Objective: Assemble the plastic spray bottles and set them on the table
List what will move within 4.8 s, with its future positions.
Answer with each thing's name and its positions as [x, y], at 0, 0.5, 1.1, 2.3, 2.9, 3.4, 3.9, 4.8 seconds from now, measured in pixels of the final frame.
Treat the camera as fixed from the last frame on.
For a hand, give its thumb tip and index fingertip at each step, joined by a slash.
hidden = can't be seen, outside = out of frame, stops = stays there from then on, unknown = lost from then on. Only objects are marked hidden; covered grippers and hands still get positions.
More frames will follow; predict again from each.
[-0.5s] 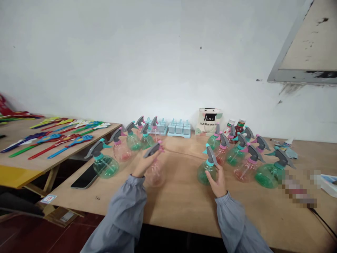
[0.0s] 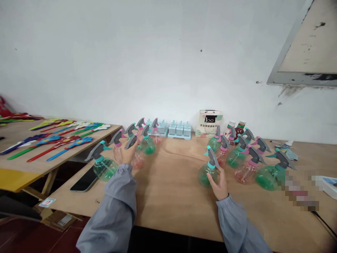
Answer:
green spray bottle with teal collar: [208, 172] [208, 173] [207, 173] [181, 174] [182, 176] [178, 181] [178, 177] [127, 169]
pink spray bottle: [221, 153] [221, 153] [221, 153] [211, 165] [209, 169] stops
left hand: [140, 140]/[137, 142] [142, 140]/[137, 138] [144, 145]/[120, 139] [183, 152]/[184, 151] [185, 155]/[187, 155] [186, 155]/[186, 161] [185, 152]/[185, 156] [132, 151]/[130, 148]

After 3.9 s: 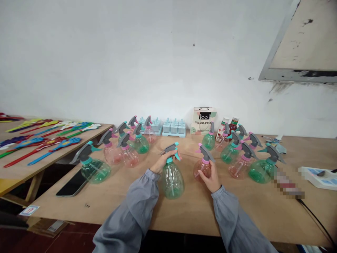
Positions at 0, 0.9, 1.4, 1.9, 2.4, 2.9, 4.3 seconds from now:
green spray bottle with teal collar: [172, 176] [118, 170] [116, 172] stops
pink spray bottle: [203, 166] [202, 167] [202, 167] [199, 169] [182, 173] [180, 174] [180, 175]
green spray bottle with pink collar: [209, 138] [209, 138] [209, 138] [209, 138] [209, 138] [208, 140] [209, 168]
left hand: [178, 150]/[179, 155] [123, 151]/[121, 148] [118, 156]/[114, 156] [152, 167]/[142, 155] [187, 162]/[178, 149] [178, 159]/[177, 153] [181, 158]/[184, 155]
right hand: [199, 170]/[206, 160] [199, 170]/[206, 160] [199, 170]/[206, 159] [196, 173]/[202, 161] [193, 167]/[197, 153] [203, 136]/[211, 134] [206, 171]/[211, 161]

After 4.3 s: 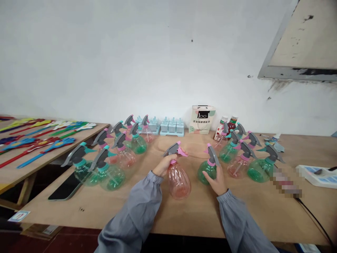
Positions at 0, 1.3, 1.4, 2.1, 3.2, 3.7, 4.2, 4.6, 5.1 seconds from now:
pink spray bottle: [178, 177] [165, 168] [165, 168] [161, 151] [159, 133] stops
green spray bottle with pink collar: [207, 169] [207, 169] [207, 169] [206, 170] [200, 171] [182, 174] [172, 178] [175, 174] [175, 177]
pink spray bottle: [239, 164] [239, 164] [239, 164] [239, 164] [239, 164] [239, 164] [220, 167] [208, 168] [209, 169]
left hand: [179, 159]/[182, 155] [172, 156]/[174, 147] [171, 156]/[173, 147] [165, 158]/[157, 149] [178, 150]/[173, 141] [187, 161]/[182, 148] [176, 156]/[177, 148] [175, 153]/[177, 151] [176, 156]/[178, 153]
right hand: [204, 171]/[210, 161] [204, 171]/[210, 160] [204, 171]/[210, 160] [203, 172]/[209, 161] [198, 175]/[203, 162] [221, 168]/[227, 159] unknown

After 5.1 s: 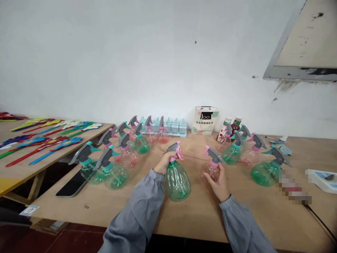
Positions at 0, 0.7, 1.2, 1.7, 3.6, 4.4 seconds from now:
green spray bottle with pink collar: [177, 177] [179, 178] [175, 175] [159, 163] [159, 143] [159, 143]
pink spray bottle: [212, 171] [212, 171] [212, 170] [212, 170] [183, 178] [175, 176]
green spray bottle with teal collar: [231, 153] [231, 153] [231, 153] [231, 153] [231, 153] [222, 162]
left hand: [178, 156]/[181, 154] [178, 158]/[181, 156] [175, 155]/[177, 154] [165, 150]/[163, 143] [186, 163]/[185, 150] [179, 156]/[182, 152]
right hand: [206, 173]/[216, 162] [206, 173]/[217, 162] [206, 173]/[217, 162] [206, 173]/[217, 162] [221, 169]/[226, 158] [217, 166]/[230, 156]

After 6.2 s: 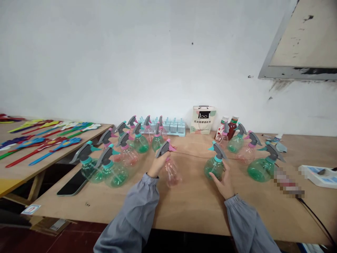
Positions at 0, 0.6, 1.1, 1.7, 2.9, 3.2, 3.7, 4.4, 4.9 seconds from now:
pink spray bottle: [172, 169] [152, 156] stops
green spray bottle with teal collar: [214, 166] [214, 166] [214, 166] [206, 169] [174, 179] [178, 181] [183, 185] [183, 185] [184, 181]
pink spray bottle: [221, 138] [221, 138] [221, 138] [221, 138] [217, 158] [216, 165] [215, 172] stops
left hand: [168, 152]/[170, 147] [155, 144]/[153, 146] [158, 140]/[154, 140] [178, 165]/[164, 148] [181, 161]/[182, 158] [177, 162]/[180, 155] [181, 164]/[184, 161] [183, 164]/[186, 161] [180, 162]/[182, 161]
right hand: [211, 172]/[221, 160] [211, 172]/[221, 160] [211, 172]/[221, 160] [203, 176]/[213, 162] unknown

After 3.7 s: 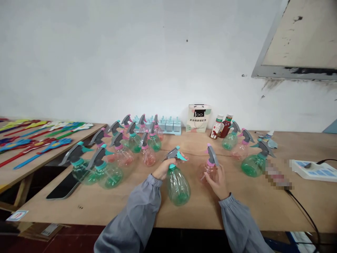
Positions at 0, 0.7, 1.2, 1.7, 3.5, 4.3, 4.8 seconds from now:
green spray bottle with teal collar: [178, 183] [179, 184] [179, 180] [135, 178] [135, 172] stops
pink spray bottle: [209, 169] [209, 171] [208, 171] [210, 170] [183, 177] [179, 177] [180, 177]
green spray bottle with teal collar: [254, 164] [254, 164] [254, 164] [254, 164] [254, 164] [233, 167] [215, 163]
left hand: [176, 163]/[179, 159] [178, 162]/[181, 160] [175, 160]/[178, 160] [137, 162]/[138, 158] [191, 162]/[189, 151] [185, 155]/[186, 154] [180, 158]/[181, 156]
right hand: [206, 172]/[210, 163] [206, 172]/[210, 164] [206, 172]/[210, 164] [206, 172]/[210, 164] [232, 162]/[245, 157] [226, 161]/[239, 157] [212, 161]/[218, 157]

